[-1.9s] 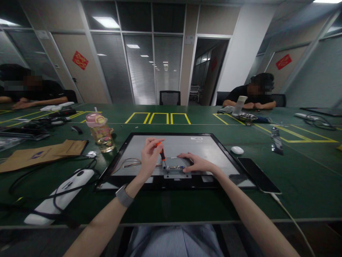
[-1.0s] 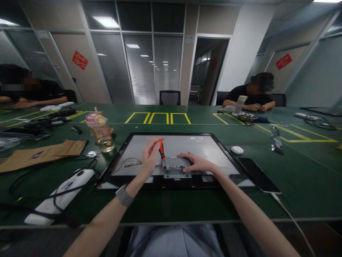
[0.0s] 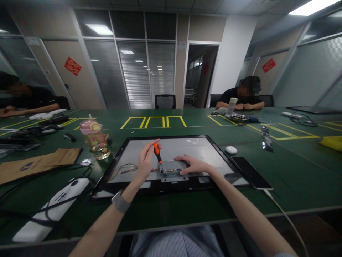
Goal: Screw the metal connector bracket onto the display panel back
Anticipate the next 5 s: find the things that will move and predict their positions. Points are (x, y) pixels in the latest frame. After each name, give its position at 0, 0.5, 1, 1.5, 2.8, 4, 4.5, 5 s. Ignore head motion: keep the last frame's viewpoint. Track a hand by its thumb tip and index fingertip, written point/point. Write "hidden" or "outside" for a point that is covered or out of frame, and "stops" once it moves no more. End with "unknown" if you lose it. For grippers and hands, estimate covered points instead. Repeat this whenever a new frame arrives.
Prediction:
left hand: (153, 146)/(159, 140) (156, 147)/(160, 140) (156, 147)/(160, 140) (161, 151)/(159, 145) (161, 151)/(162, 144) (154, 149)/(159, 141) stops

